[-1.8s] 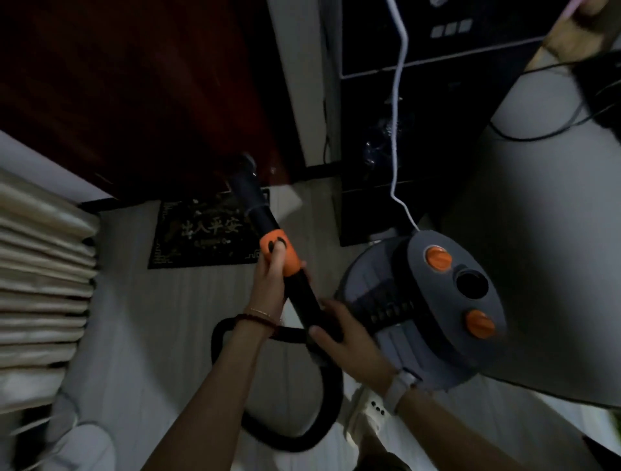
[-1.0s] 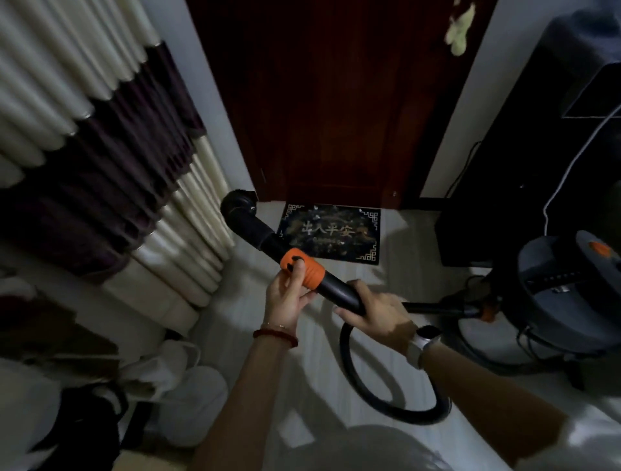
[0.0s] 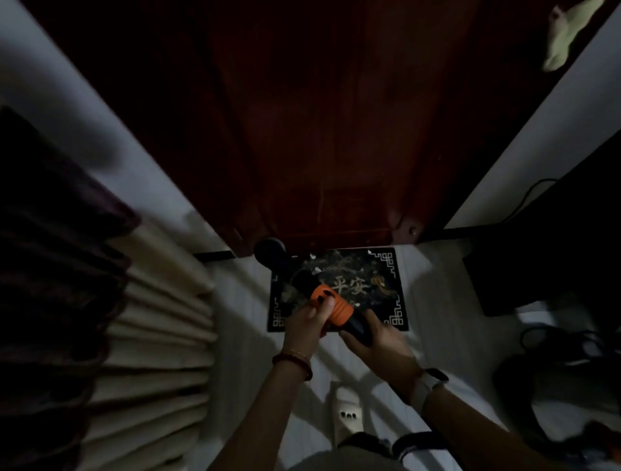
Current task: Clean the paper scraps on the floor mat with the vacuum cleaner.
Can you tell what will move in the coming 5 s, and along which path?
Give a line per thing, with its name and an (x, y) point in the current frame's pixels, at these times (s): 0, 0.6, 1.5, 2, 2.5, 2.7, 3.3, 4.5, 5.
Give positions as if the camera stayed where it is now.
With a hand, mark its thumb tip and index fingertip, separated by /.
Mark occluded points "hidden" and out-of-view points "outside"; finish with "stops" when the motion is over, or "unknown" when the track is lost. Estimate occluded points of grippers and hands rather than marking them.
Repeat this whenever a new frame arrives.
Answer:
black vacuum hose with orange collar and brush nozzle: (334, 306) (358, 273) (394, 287) (393, 290) (395, 317) (398, 291) (397, 313) (405, 327) (402, 309)
left hand: (335, 297)/(336, 304) (359, 270)/(353, 279) (354, 311)/(354, 288) stops
right hand: (338, 332)/(350, 318) (357, 282)/(363, 284) (390, 292)/(392, 299) (388, 290)/(398, 280) (389, 317)/(400, 306) (393, 292)/(403, 283) (392, 313)/(403, 303) (398, 327)/(409, 319) (396, 307)/(406, 301)

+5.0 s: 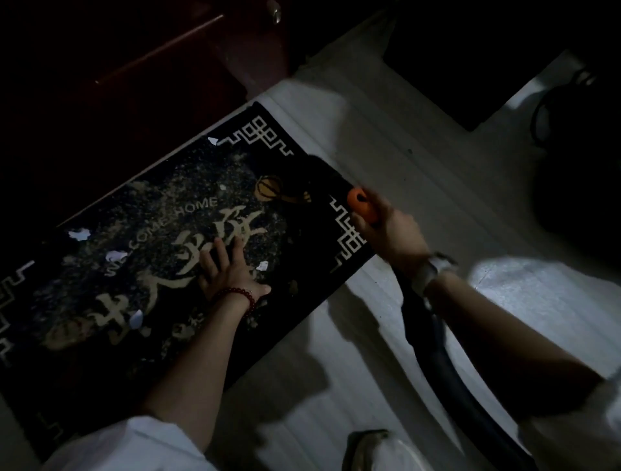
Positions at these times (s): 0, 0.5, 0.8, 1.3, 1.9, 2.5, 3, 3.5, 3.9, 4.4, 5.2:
black vacuum hose with orange collar and brush nozzle: (366, 207) (389, 270) (393, 252) (376, 304) (373, 349) (365, 345) (384, 324) (383, 296) (375, 307) (373, 285) (322, 310)
left hand: (267, 285)/(236, 235) (268, 281)/(255, 238) (291, 318)/(257, 265) (289, 323)/(258, 265) (269, 341)/(258, 268) (267, 338)/(230, 276) (251, 347)/(231, 278) (251, 346)/(231, 279) (252, 347)/(227, 279) (251, 347)/(221, 278) (252, 347)/(218, 276)
right hand: (353, 212)/(362, 184) (369, 272)/(379, 258) (374, 253)/(382, 237) (357, 307)/(360, 289) (350, 350)/(361, 327) (344, 348)/(350, 321) (360, 325)/(369, 304) (358, 298)/(367, 281) (350, 306)/(358, 291) (349, 284)/(357, 270) (302, 315)/(313, 295)

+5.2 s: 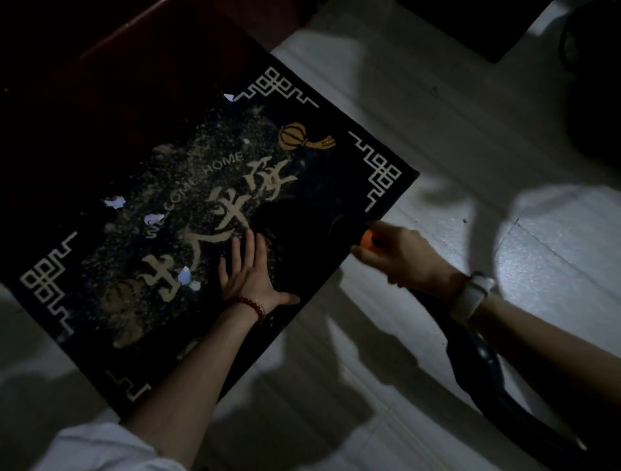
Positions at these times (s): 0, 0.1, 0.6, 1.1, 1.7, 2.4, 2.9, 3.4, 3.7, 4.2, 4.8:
black vacuum hose with orange collar and brush nozzle: (373, 241) (407, 200) (398, 224) (392, 267) (380, 297) (342, 226) (361, 201) (403, 176) (340, 240) (399, 217) (378, 216)
left hand: (300, 294)/(258, 230) (299, 294)/(259, 229) (299, 293)/(258, 228) (287, 280)/(260, 228) (294, 219)/(304, 219) (270, 257)/(232, 214) (269, 256)/(233, 214) (270, 257)/(231, 214) (269, 257)/(231, 216) (270, 258)/(232, 215) (264, 268)/(233, 215)
right hand: (353, 246)/(359, 231) (384, 199)/(392, 195) (372, 225)/(371, 217) (373, 272)/(376, 242) (364, 303)/(368, 265) (323, 229)/(331, 225) (340, 204)/(349, 203) (379, 178)/(389, 183) (320, 249)/(329, 246) (381, 224)/(399, 193) (377, 244)/(395, 224)

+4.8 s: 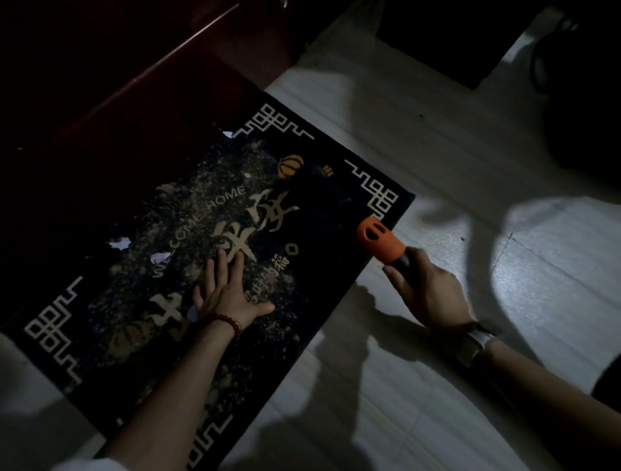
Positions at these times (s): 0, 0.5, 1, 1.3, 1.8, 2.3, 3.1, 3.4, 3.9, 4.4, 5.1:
black vacuum hose with orange collar and brush nozzle: (382, 242) (333, 241) (347, 235) (336, 236) (334, 190) (311, 200) (298, 172) (310, 135) (311, 138) (292, 143) (239, 199)
left hand: (272, 299)/(238, 248) (272, 299)/(239, 250) (273, 299)/(238, 248) (271, 300)/(237, 250) (274, 302)/(218, 248) (274, 302)/(215, 250) stops
right hand: (385, 270)/(399, 248) (342, 261)/(353, 251) (355, 256)/(365, 240) (339, 264)/(353, 257) (333, 211)/(347, 210) (313, 219)/(325, 217) (298, 192)/(310, 196) (307, 147)/(316, 155) (309, 148)/(312, 159) (288, 160)/(305, 162) (241, 219)/(258, 213)

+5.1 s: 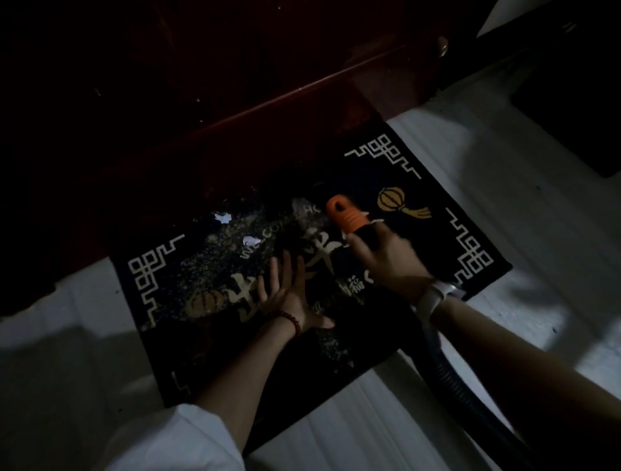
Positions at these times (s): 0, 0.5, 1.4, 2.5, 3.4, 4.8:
black vacuum hose with orange collar and brush nozzle: (348, 216) (366, 218) (404, 234) (419, 243) (403, 216) (434, 353)
left hand: (333, 320)/(298, 252) (304, 343)/(272, 282) stops
right hand: (346, 234)/(359, 233) (362, 236)/(373, 238) (403, 249)/(414, 253) (402, 253)/(410, 229) (388, 226)/(397, 203) (421, 363)/(429, 317)

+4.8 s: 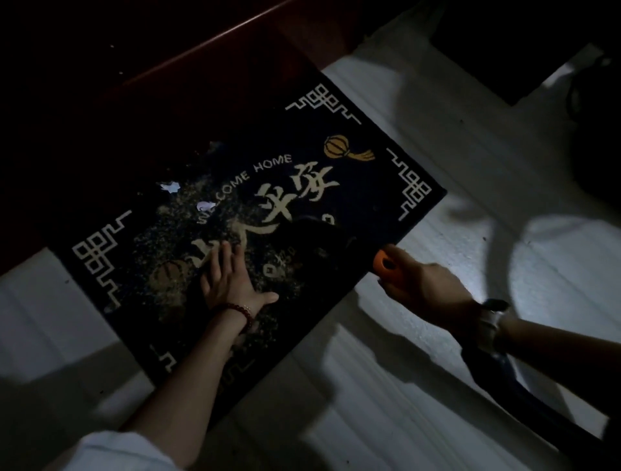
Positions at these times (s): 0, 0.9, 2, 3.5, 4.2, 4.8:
black vacuum hose with orange collar and brush nozzle: (390, 268) (356, 301) (404, 313) (408, 315) (402, 338) (399, 317)
left hand: (276, 290)/(236, 240) (274, 291)/(235, 241) (310, 311)/(283, 262) (285, 351)/(253, 289) (262, 369)/(236, 304) (260, 368)/(229, 309)
right hand: (381, 278)/(382, 240) (351, 307)/(354, 261) (395, 322)/(396, 285) (390, 325)/(396, 299) (381, 348)/(386, 317) (379, 327)/(388, 298)

